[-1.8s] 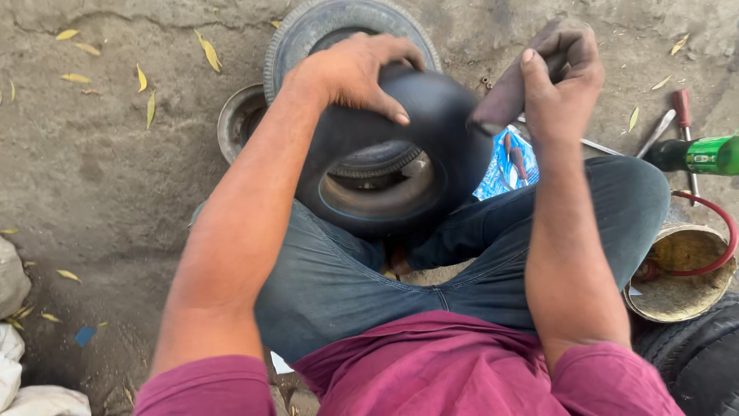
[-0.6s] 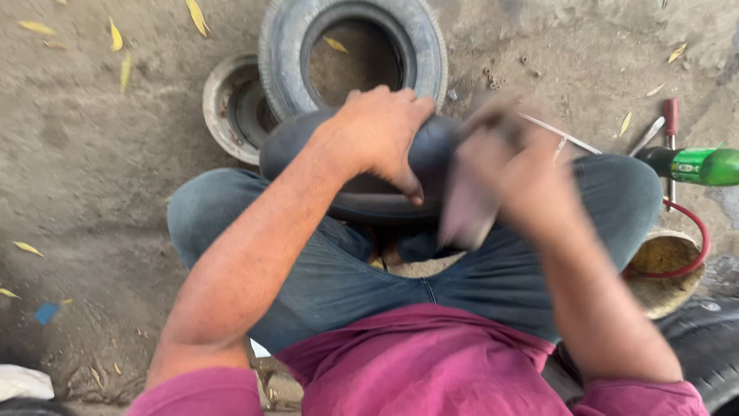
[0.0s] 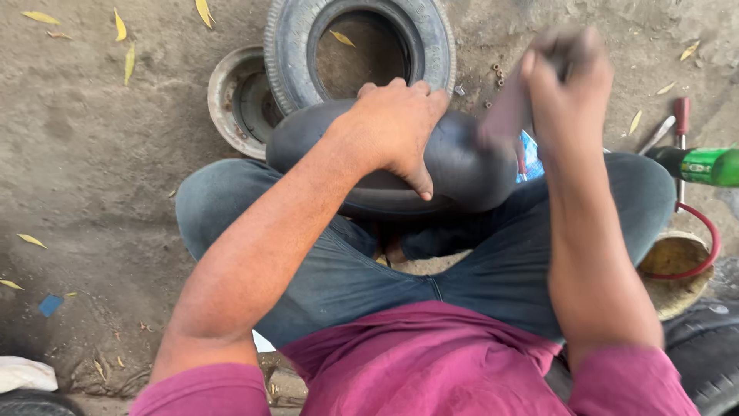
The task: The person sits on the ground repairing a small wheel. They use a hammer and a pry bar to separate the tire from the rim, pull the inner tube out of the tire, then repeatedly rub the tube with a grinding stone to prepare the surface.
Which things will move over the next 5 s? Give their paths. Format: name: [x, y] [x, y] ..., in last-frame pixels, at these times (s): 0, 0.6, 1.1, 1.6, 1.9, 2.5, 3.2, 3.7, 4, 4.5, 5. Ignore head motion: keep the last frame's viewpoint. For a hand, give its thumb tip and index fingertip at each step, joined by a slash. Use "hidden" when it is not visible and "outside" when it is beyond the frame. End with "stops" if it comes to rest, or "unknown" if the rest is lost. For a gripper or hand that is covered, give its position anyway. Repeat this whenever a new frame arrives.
reddish-brown grinding stone: [516, 98] [514, 80] [462, 196] [506, 87] [524, 100] [506, 110] [519, 95] [476, 206] [479, 204] [517, 92] [482, 208]
left hand: [420, 199]/[432, 115] [419, 197]/[429, 113] [416, 200]/[429, 114] [414, 197]/[430, 114] [418, 200]/[432, 117] [425, 201]/[431, 122] [427, 199]/[433, 120] [430, 198]/[438, 120] [429, 198]/[438, 122] [428, 197]/[436, 123] [424, 204]/[429, 131]
right hand: [503, 79]/[511, 70] [511, 67]/[512, 57] [481, 114]/[486, 99] [511, 71]/[507, 67] [521, 73]/[526, 61] [511, 90]/[516, 83] [527, 78]/[531, 71] [495, 131]/[502, 118] [502, 133]/[509, 121] [509, 87]/[519, 77] [505, 127]/[508, 115]

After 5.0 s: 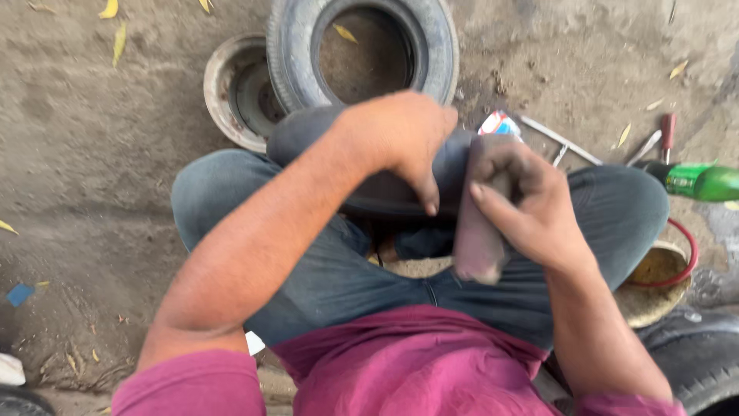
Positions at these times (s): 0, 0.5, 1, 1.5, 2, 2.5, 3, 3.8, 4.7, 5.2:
reddish-brown grinding stone: [483, 217] [514, 101] [476, 215] [512, 104] [476, 210] [519, 106] [479, 220] [518, 127] [479, 217] [525, 123]
right hand: [510, 138]/[513, 126] [510, 92]/[520, 84] [492, 139]/[499, 120] [513, 96]/[520, 88] [485, 135]/[492, 127] [515, 101]/[524, 92] [496, 143]/[502, 130] [527, 114]/[538, 106] [501, 145]/[510, 134] [534, 112]/[542, 101]

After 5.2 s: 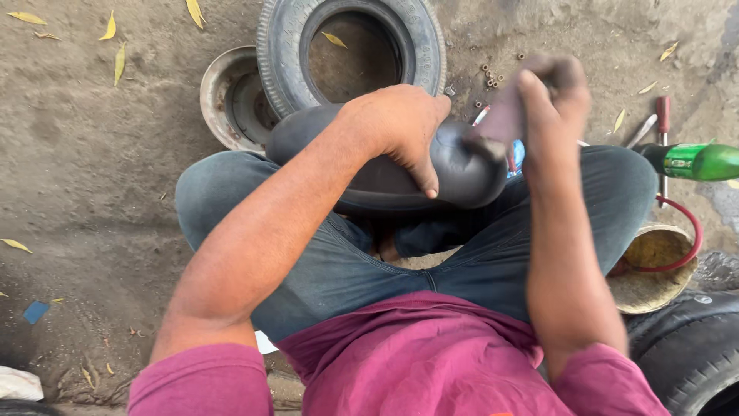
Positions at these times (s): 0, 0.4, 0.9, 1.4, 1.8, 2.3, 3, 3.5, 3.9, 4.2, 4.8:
reddish-brown grinding stone: [508, 111] [521, 150] [460, 191] [499, 108] [498, 146] [468, 156] [481, 141] [511, 150] [477, 201] [497, 196] [507, 134]
left hand: [421, 194]/[426, 121] [423, 197]/[430, 122] [423, 195]/[430, 122] [421, 196]/[428, 122] [422, 196]/[430, 126] [422, 196]/[423, 141] [421, 195]/[426, 133] [423, 197]/[429, 127] stops
right hand: [515, 99]/[522, 89] [522, 104]/[530, 97] [474, 145]/[478, 134] [491, 90]/[502, 83] [498, 107]/[505, 95] [482, 107]/[487, 97] [489, 107]/[497, 103] [514, 99]/[523, 95] [488, 135]/[495, 129] [504, 123]/[512, 116] [509, 110]/[517, 105]

